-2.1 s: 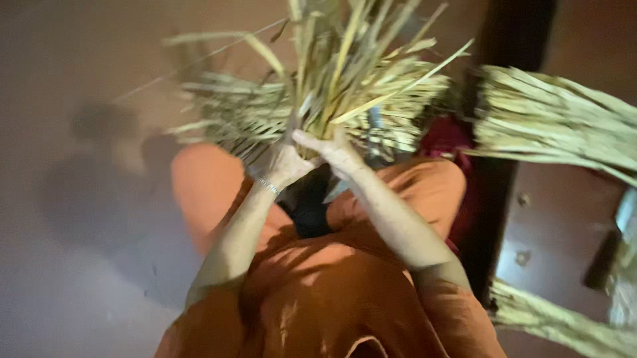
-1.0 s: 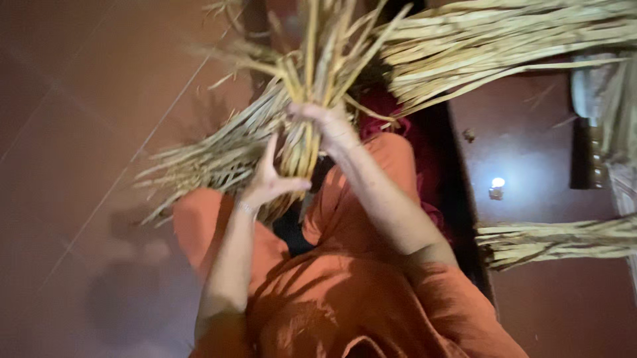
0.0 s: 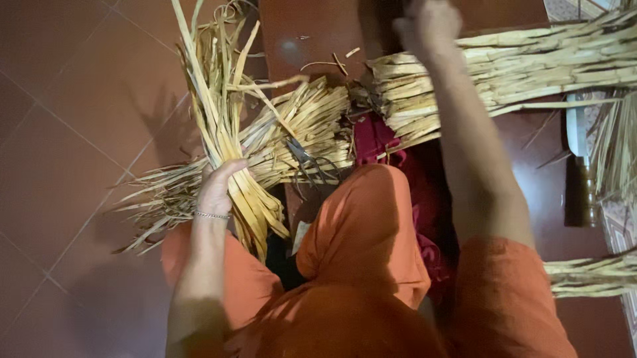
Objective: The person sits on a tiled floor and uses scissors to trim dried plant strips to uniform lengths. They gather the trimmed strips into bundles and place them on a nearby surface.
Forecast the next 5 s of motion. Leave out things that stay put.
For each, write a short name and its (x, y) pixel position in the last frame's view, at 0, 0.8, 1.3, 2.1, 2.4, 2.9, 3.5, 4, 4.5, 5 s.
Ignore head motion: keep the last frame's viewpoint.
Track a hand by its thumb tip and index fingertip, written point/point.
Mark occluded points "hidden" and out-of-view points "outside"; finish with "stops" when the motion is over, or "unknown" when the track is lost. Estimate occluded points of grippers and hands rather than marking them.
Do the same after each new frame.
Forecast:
thick bundle of dried plant strips: (221, 139) (226, 134) (249, 133) (276, 132) (286, 129) (309, 127) (307, 127) (304, 127) (294, 128) (293, 125)
single dried tying strip: hidden (429, 18) (331, 131) (289, 162) (276, 160) (295, 136) (300, 145) stops
left hand: (245, 163)/(241, 151) (249, 155)/(248, 148) (269, 151)/(265, 143) (294, 150)/(269, 125) (307, 158)/(284, 130) (303, 164)/(293, 145) (294, 163)/(293, 158) (287, 140)/(277, 133) (284, 141)/(279, 132) (293, 157)/(290, 133)
right hand: (390, 21)/(403, 19) (445, 18)/(455, 19) (332, 123)/(334, 122) (294, 164)/(280, 156) (283, 162)/(276, 155) (299, 149)/(300, 141) (304, 150)/(299, 142) (314, 141)/(318, 138) (302, 158)/(306, 150) (302, 146)/(303, 144)

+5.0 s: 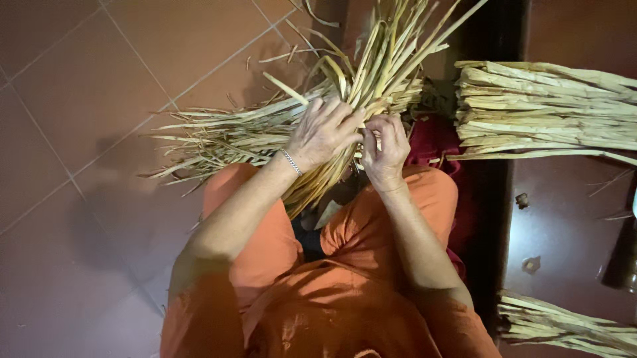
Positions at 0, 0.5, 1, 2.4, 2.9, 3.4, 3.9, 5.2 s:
thick bundle of dried plant strips: (366, 104) (358, 107) (356, 108) (359, 115) (357, 113) (357, 114) (353, 116) (335, 98)
single dried tying strip: (362, 124) (359, 114) (349, 122) (354, 118) (351, 116) (348, 118) (347, 120) (333, 101)
left hand: (354, 136)/(361, 111) (355, 121)/(350, 122) (352, 111)/(345, 112) (346, 109)/(340, 100) (342, 100)/(344, 107) (337, 97)/(333, 97) (332, 87)/(325, 96) (335, 149)/(322, 115)
right hand: (367, 128)/(370, 126) (366, 121)/(367, 119) (352, 128)/(364, 120) (363, 124)/(370, 124) (357, 126)/(365, 123) (355, 132)/(364, 128) (358, 133)/(365, 145) (364, 114)/(355, 116)

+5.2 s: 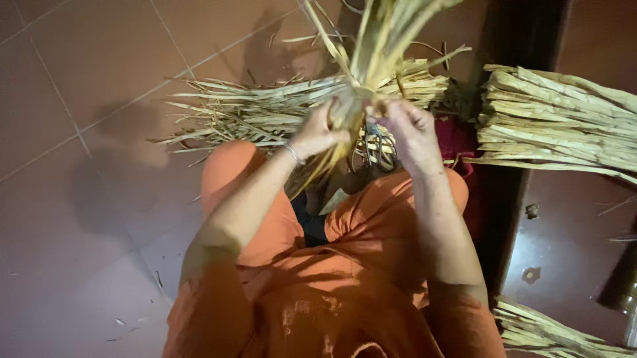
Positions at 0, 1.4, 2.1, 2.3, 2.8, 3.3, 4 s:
thick bundle of dried plant strips: (358, 89) outside outside outside outside stops
long bundle of dried plant strips: (572, 124) (572, 124) (572, 124) (572, 124) (572, 124) outside outside
left hand: (354, 140)/(345, 105) (391, 348)/(472, 292) (392, 220)/(415, 203) (387, 205)/(406, 192) (443, 158)/(453, 144) (563, 157)/(580, 104) (557, 196)/(628, 133)
right hand: (392, 109)/(381, 110) outside outside outside (577, 313)/(578, 296) (629, 224)/(578, 201) outside/(610, 167)

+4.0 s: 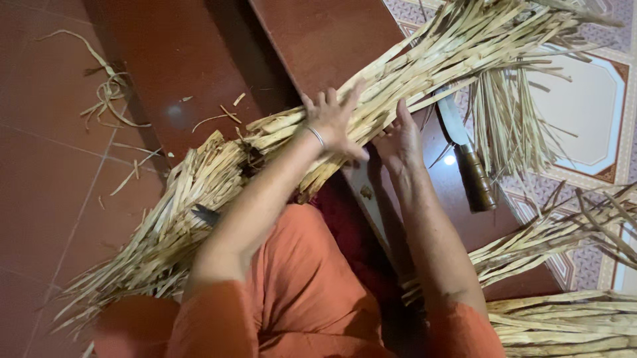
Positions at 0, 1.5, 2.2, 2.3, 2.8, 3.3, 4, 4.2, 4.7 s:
long bundle of dried plant strips: (398, 85) (347, 128) (268, 120) (227, 121) (92, 258) (79, 248) (285, 249) (279, 252) (258, 262)
left hand: (363, 160)/(358, 78) (261, 162)/(275, 129) (268, 196)/(210, 94) (256, 170)/(190, 70) (117, 268)/(86, 224) (83, 287)/(49, 266) (267, 304)/(243, 244) (273, 308)/(242, 238) (259, 293)/(253, 282)
right hand: (405, 101)/(386, 99) (400, 114)/(381, 74) (262, 110)/(257, 93) (215, 113)/(218, 81) unknown

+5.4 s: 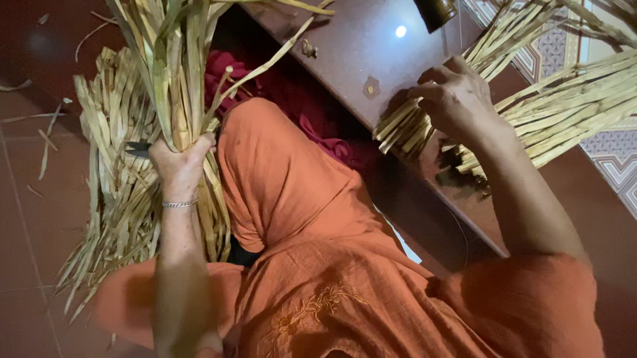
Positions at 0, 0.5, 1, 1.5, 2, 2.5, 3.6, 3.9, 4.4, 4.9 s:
long bundle of dried plant strips: (184, 119) (189, 116) (192, 93) (192, 84) (174, 86) (186, 83) (236, 72) (243, 82) (236, 68) (163, 65)
single dried tying strip: hidden (424, 107) (388, 45) (343, 85) (241, 88) (215, 91) (232, 79) (219, 68) (216, 89) (170, 84)
left hand: (207, 134)/(202, 127) (216, 135)/(209, 127) (218, 113)/(209, 108) (217, 105)/(207, 97) (206, 103)/(183, 84) (210, 99)/(185, 78) (231, 88)/(211, 79) (246, 91)/(223, 86) (237, 90)/(220, 87) (168, 80)/(134, 81)
right hand: (419, 98)/(410, 95) (428, 87)/(428, 86) (329, 60)/(307, 52) (215, 83)/(207, 77) (249, 91)/(247, 89) (230, 93)/(225, 88) (214, 64)/(210, 54) (196, 52)/(194, 44) (158, 24)/(161, 16) (201, 97)/(186, 70)

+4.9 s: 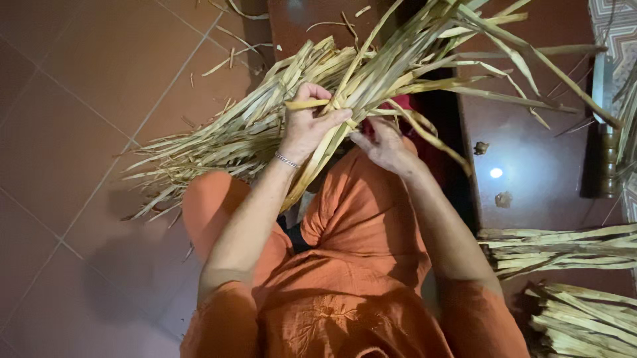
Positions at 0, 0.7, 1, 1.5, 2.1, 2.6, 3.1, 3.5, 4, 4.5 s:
long bundle of dried plant strips: (353, 101) (376, 127) (383, 131) (392, 126) (389, 127) (391, 130) (386, 134) (384, 136) (379, 135) (337, 56)
single dried tying strip: (343, 113) (371, 131) (371, 130) (382, 124) (383, 127) (385, 133) (380, 139) (380, 140) (373, 139) (344, 41)
left hand: (348, 112)/(327, 97) (359, 119)/(365, 112) (377, 126)/(370, 116) (374, 132)/(376, 123) (375, 129)/(373, 125) (383, 141)/(377, 141) (361, 135)/(354, 138) (356, 133)/(349, 136) (350, 177)/(344, 135) (333, 123)/(313, 71)
right hand: (353, 135)/(359, 112) (387, 153)/(378, 137) (383, 142)/(385, 136) (392, 129)/(398, 119) (387, 132)/(390, 127) (396, 136)/(392, 136) (403, 147)/(408, 141) (406, 148)/(413, 144) (427, 154)/(428, 150) (313, 199)/(347, 112)

